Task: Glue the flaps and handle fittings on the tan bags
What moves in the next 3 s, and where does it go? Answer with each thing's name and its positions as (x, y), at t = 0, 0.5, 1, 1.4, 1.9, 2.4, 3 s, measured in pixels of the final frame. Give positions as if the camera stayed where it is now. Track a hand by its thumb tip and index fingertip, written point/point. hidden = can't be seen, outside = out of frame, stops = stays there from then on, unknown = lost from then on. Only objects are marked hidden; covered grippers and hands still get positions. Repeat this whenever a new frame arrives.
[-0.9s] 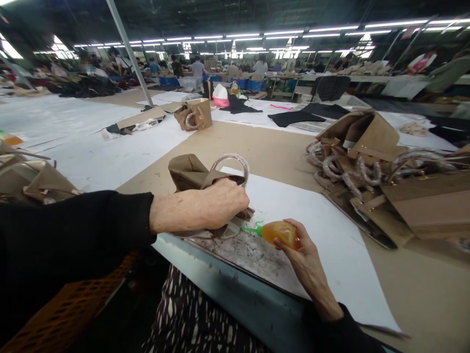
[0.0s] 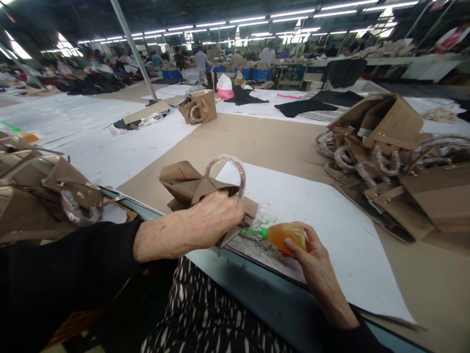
amber glue bottle with green nozzle: (285, 237) (283, 244) (281, 254) (284, 258) stops
right hand: (286, 237)/(291, 225) (284, 243)/(288, 231) (282, 256)/(286, 239) (287, 255)/(286, 242) (286, 252)/(283, 244) (285, 252)/(280, 246) (284, 255)/(284, 243)

